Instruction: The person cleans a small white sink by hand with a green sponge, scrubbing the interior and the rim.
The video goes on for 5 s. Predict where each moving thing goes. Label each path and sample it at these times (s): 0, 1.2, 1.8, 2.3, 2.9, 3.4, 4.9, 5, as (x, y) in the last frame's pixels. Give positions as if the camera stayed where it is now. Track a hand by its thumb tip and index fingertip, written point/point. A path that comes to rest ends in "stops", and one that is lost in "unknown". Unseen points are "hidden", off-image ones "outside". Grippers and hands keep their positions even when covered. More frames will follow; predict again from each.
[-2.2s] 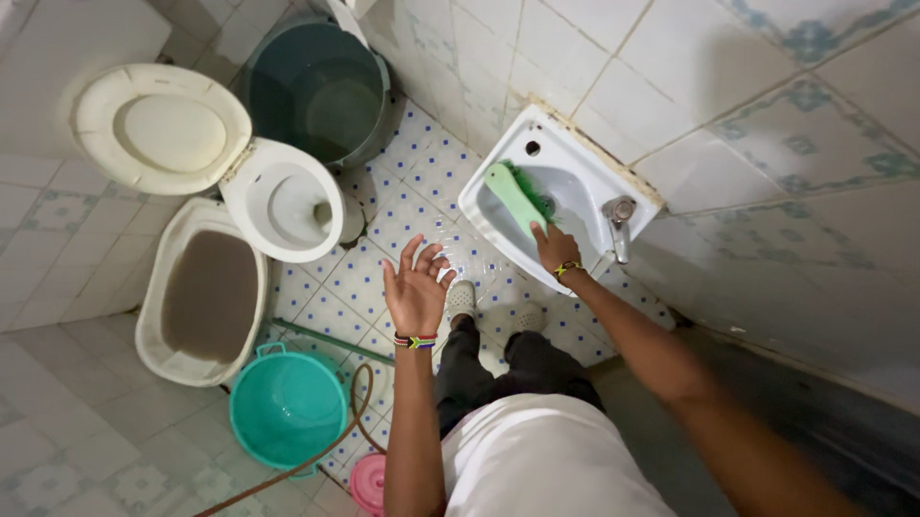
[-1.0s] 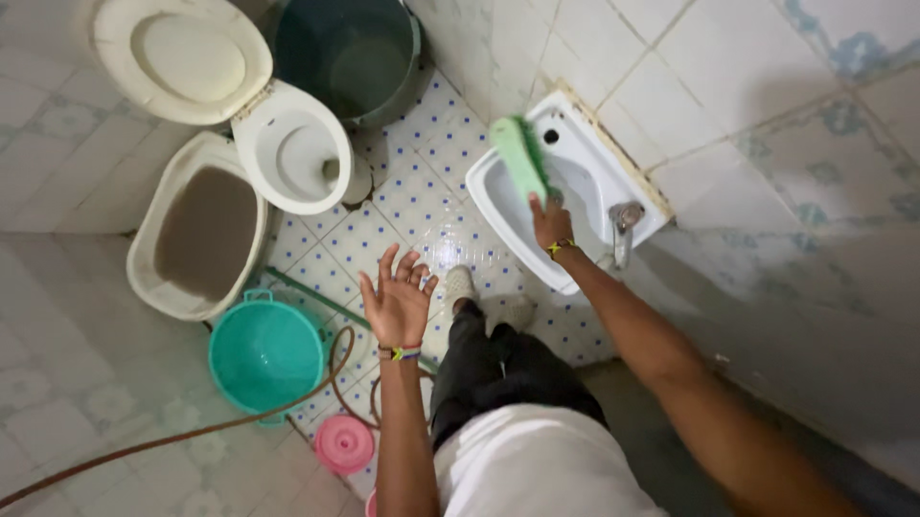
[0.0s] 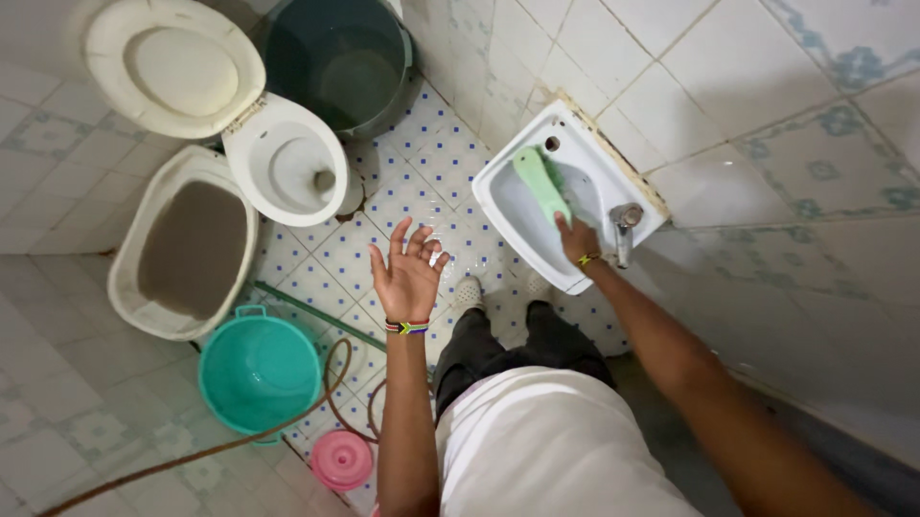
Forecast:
green scrub brush: (542, 184) (545, 218) (523, 201) (512, 207) (528, 191) (517, 203) (559, 227) (544, 226)
left hand: (367, 247)/(408, 221) (397, 301)/(424, 265) (399, 268)/(433, 237) (396, 243)/(434, 211) (368, 265)/(403, 229) (375, 253)/(411, 219) (392, 251)/(428, 222) (396, 251)/(433, 223)
right hand: (552, 214)/(562, 234) (565, 222)/(568, 235) (525, 214)/(529, 222) (525, 219)/(520, 219) (527, 203)/(526, 203) (519, 204)/(524, 207) (554, 246)/(563, 217) (548, 246)/(555, 215)

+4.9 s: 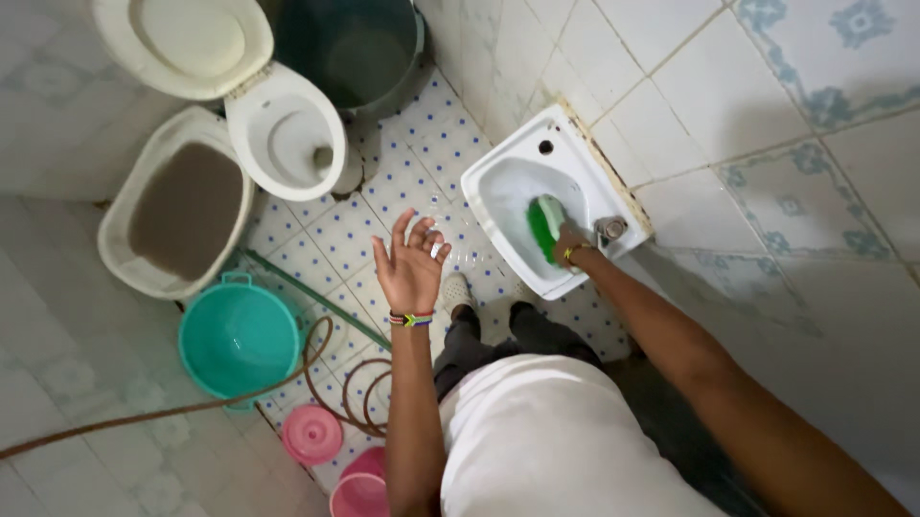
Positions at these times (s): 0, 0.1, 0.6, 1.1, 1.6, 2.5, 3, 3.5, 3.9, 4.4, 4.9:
green scrub brush: (548, 225) (532, 222) (512, 205) (543, 242) (541, 229) (544, 222) (556, 250) (555, 246) (547, 247) (542, 215) (535, 204)
right hand: (541, 243)/(552, 216) (534, 243)/(545, 213) (523, 239)/(527, 207) (559, 252)/(550, 221) (554, 248)/(547, 215) (555, 256)/(556, 217) (562, 279)/(563, 243) (564, 258)/(557, 228) (556, 266)/(559, 230) (542, 253)/(548, 216) (529, 232)/(546, 204)

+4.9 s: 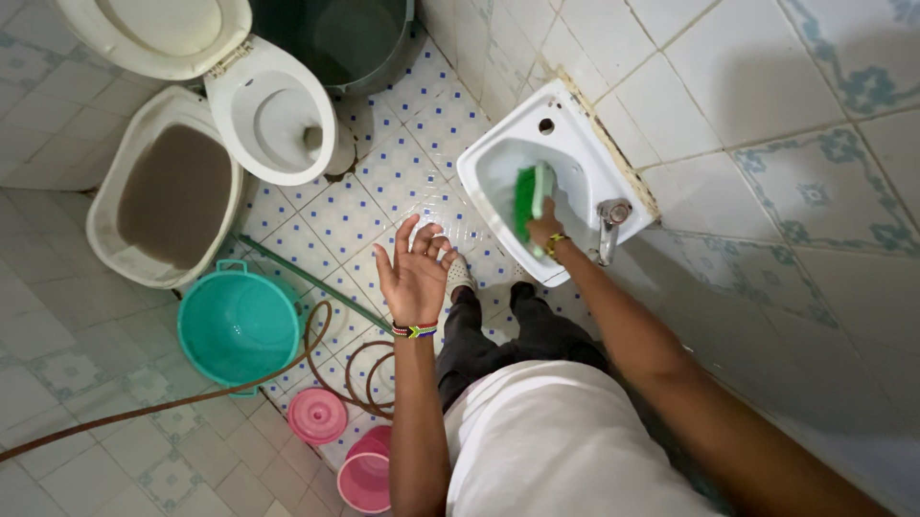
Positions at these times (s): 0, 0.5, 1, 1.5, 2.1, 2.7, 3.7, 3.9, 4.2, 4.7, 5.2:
green scrub brush: (535, 200) (521, 176) (525, 185) (538, 203) (542, 198) (545, 196) (545, 211) (538, 205) (545, 206) (537, 207) (531, 206)
right hand: (529, 229)/(547, 199) (520, 182)/(513, 190) (537, 222)/(535, 192) (536, 212)/(545, 201) (546, 228)/(559, 204) (545, 228)/(553, 198) (544, 246)/(559, 217) (535, 232)/(555, 208) (538, 227)/(557, 210) (542, 204)/(539, 209) (530, 206)/(540, 207)

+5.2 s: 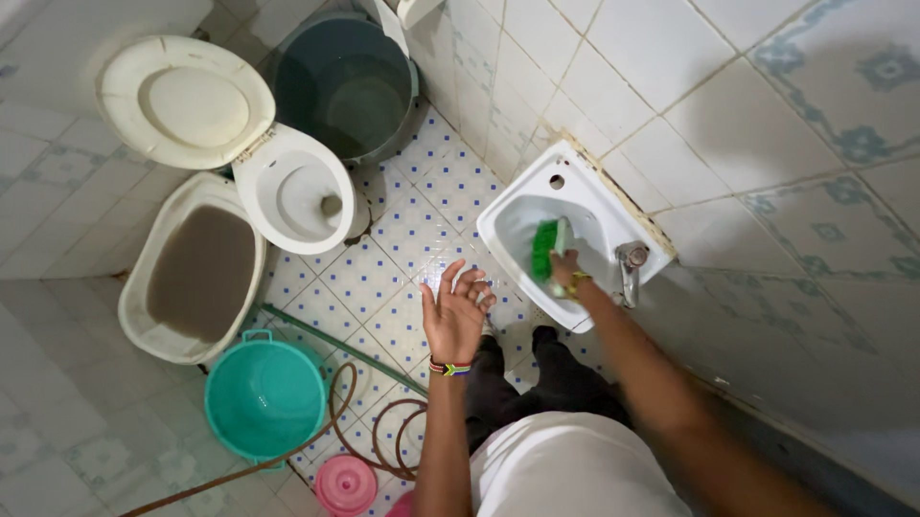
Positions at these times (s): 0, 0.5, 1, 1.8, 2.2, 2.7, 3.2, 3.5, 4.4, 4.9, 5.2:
green scrub brush: (552, 250) (567, 249) (568, 256) (572, 268) (568, 260) (569, 252) (565, 253) (564, 244) (558, 248) (532, 243) (521, 245)
left hand: (419, 284)/(462, 263) (415, 279)/(457, 256) (436, 277)/(480, 258) (436, 281)/(479, 261) (424, 279)/(467, 257) (419, 279)/(460, 258) (438, 269)/(481, 254) (444, 275)/(490, 259) (405, 294)/(444, 273) (436, 296)/(444, 307) (441, 304)/(444, 307)
right hand: (551, 249)/(560, 250) (568, 277)/(581, 255) (568, 287)/(576, 260) (575, 292)/(585, 268) (574, 282)/(598, 268) (570, 265)/(590, 260) (563, 271)/(573, 269) (567, 259)/(576, 261) (563, 256)/(578, 265) (556, 276)/(553, 255) (550, 265)/(562, 268)

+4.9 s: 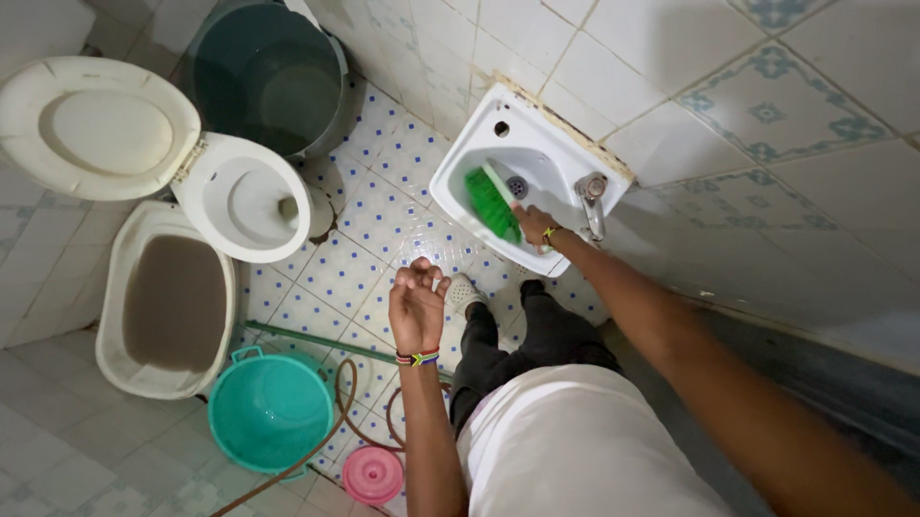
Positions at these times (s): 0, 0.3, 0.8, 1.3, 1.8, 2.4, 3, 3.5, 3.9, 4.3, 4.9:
green scrub brush: (494, 200) (484, 203) (492, 205) (522, 206) (519, 218) (533, 226) (520, 203) (529, 200) (546, 220) (553, 172) (546, 162)
left hand: (400, 279)/(411, 288) (407, 287)/(412, 288) (413, 281)/(416, 261) (447, 272)/(464, 264) (536, 346)/(527, 330) (518, 356)/(509, 334) (516, 328)/(506, 308) (526, 295)/(520, 275) (517, 285)/(517, 268) (489, 291)/(491, 273) (506, 229)/(510, 221)
right hand: (525, 227)/(519, 206) (517, 218)/(529, 218) (513, 212)/(533, 213) (527, 213)/(548, 218) (533, 240)/(550, 226) (522, 221)/(531, 208) (539, 226)/(540, 213) (537, 225)/(560, 211) (551, 234)/(545, 245) (551, 183)/(552, 189) (538, 176)/(537, 182)

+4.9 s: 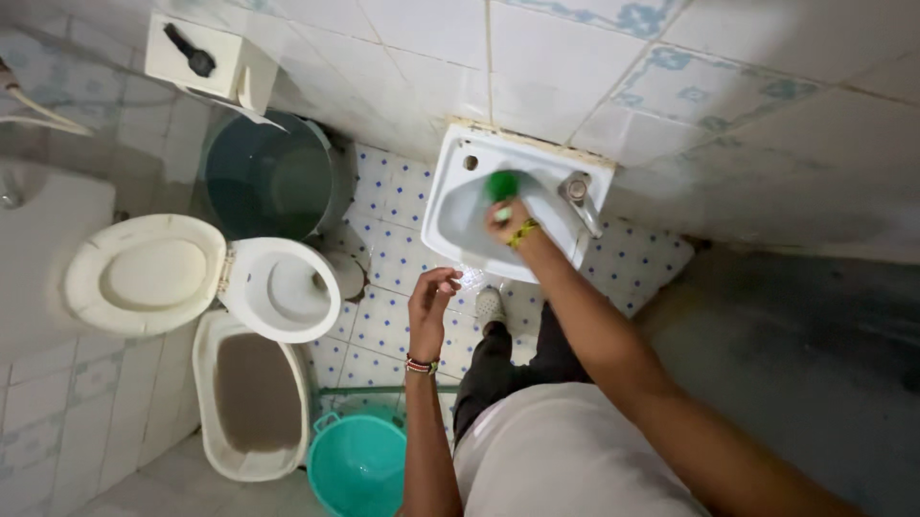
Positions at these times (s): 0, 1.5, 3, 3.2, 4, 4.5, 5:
green scrub brush: (502, 191) (455, 203) (622, 192) (610, 216) (591, 207) (568, 208) (598, 202)
chrome faucet: (584, 205) (584, 205) (576, 196) (569, 203) (556, 217) stops
left hand: (448, 289)/(452, 278) (407, 318)/(420, 300) (582, 237)/(563, 231) (590, 236)/(572, 239) (551, 249)/(538, 246) stops
right hand: (500, 204)/(499, 211) (455, 203)/(453, 209) (648, 240)/(648, 248) (639, 255)/(656, 270) (617, 245)/(642, 241) (592, 246)/(618, 239) (614, 240)/(642, 235)

